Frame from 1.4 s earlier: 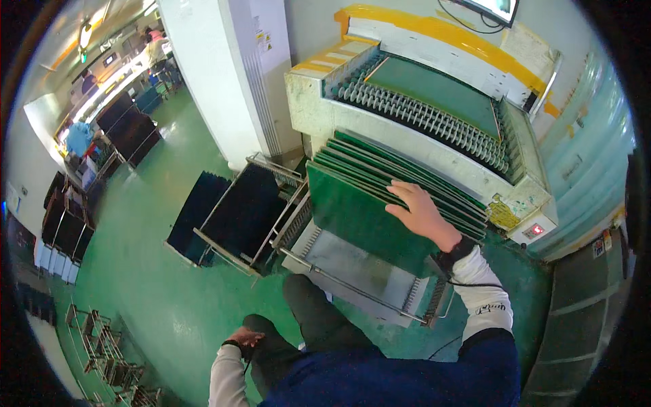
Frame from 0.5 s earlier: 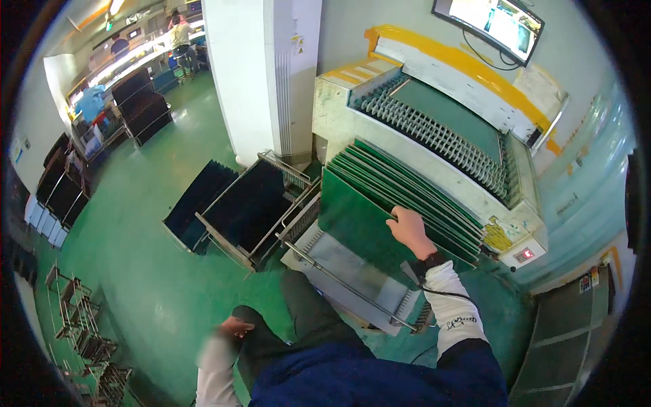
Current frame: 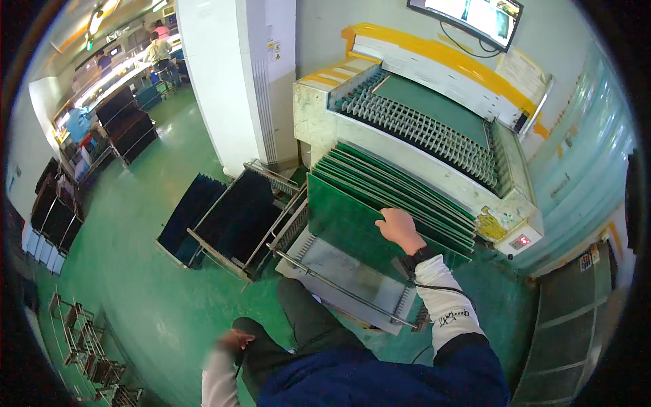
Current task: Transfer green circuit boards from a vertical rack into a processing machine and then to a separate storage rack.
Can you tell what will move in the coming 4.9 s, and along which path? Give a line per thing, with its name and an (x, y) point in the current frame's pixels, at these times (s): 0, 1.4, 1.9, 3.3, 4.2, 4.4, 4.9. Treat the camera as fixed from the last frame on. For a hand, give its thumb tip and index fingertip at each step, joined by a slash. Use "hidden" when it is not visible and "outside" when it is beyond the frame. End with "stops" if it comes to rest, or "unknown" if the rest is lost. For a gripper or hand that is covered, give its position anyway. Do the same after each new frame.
green circuit board: (360, 226) (427, 135) (423, 141) (428, 134) (430, 130) (423, 123) (423, 123)
right hand: (377, 223)/(386, 220) (445, 175)/(444, 177) (428, 174)/(425, 177) (426, 165)/(424, 167) (428, 158)/(424, 161) (423, 159)/(415, 165) (390, 214)/(392, 204)

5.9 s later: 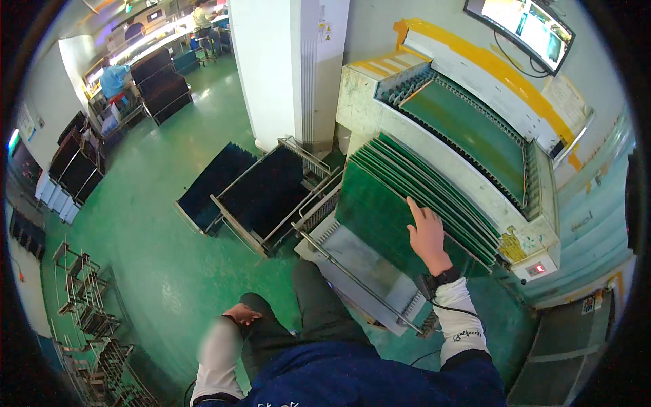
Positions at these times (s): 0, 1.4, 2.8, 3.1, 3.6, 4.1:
left hand: (261, 316)/(253, 321) (260, 316)/(252, 321) (268, 313)/(266, 315) stops
right hand: (413, 229)/(414, 200) (404, 223)/(408, 205) (412, 213)/(419, 207) stops

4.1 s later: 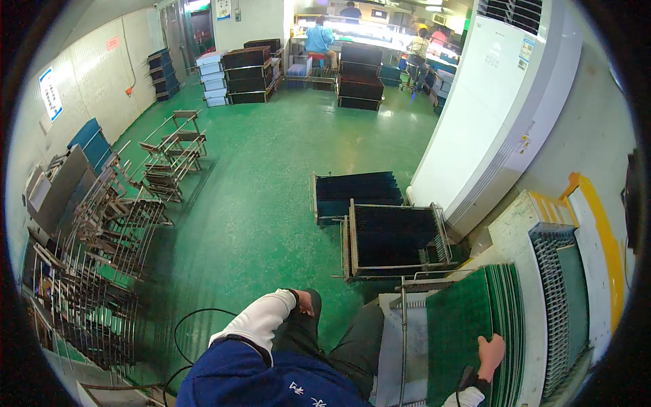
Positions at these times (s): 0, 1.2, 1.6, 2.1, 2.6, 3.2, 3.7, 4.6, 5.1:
green circuit board: (459, 336) (459, 336) (459, 336) (459, 336) (459, 336) (459, 336) (462, 337) (538, 322) (568, 315)
right hand: (482, 340)/(491, 339) (482, 341)/(491, 340) (482, 341)/(491, 339) (481, 341)/(491, 341) (482, 342)/(491, 341) (482, 341)/(491, 340) (481, 336)/(489, 335) (568, 348)/(567, 346) (560, 350)/(557, 352)

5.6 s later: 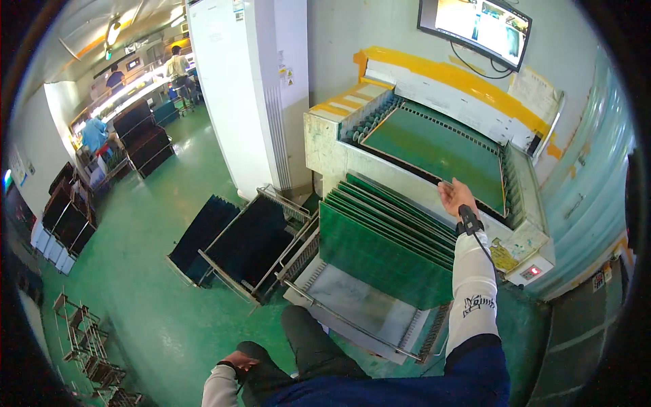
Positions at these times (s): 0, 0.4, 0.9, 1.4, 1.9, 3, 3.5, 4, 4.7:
right hand: (453, 178)/(443, 183) (444, 183)/(438, 189) (390, 252)/(392, 241) (393, 254)/(400, 247) (400, 250)/(407, 237) stops

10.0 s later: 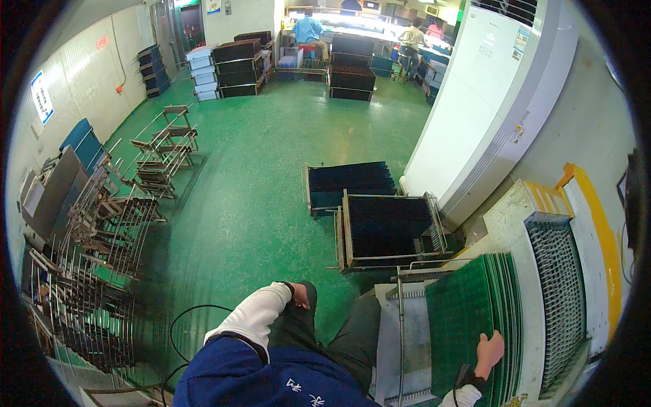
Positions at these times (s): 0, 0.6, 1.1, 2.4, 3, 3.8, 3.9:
green circuit board: (460, 326) (460, 326) (460, 326) (572, 292) (564, 298) stops
left hand: (307, 309)/(302, 308) (306, 308)/(302, 307) (307, 309)/(303, 308) (299, 304)/(292, 302) stops
right hand: (484, 337)/(495, 335) (484, 337)/(493, 335) (484, 336)/(494, 334) (585, 342)/(585, 336) (562, 317)/(559, 317) (525, 317)/(520, 318) (517, 321)/(514, 322)

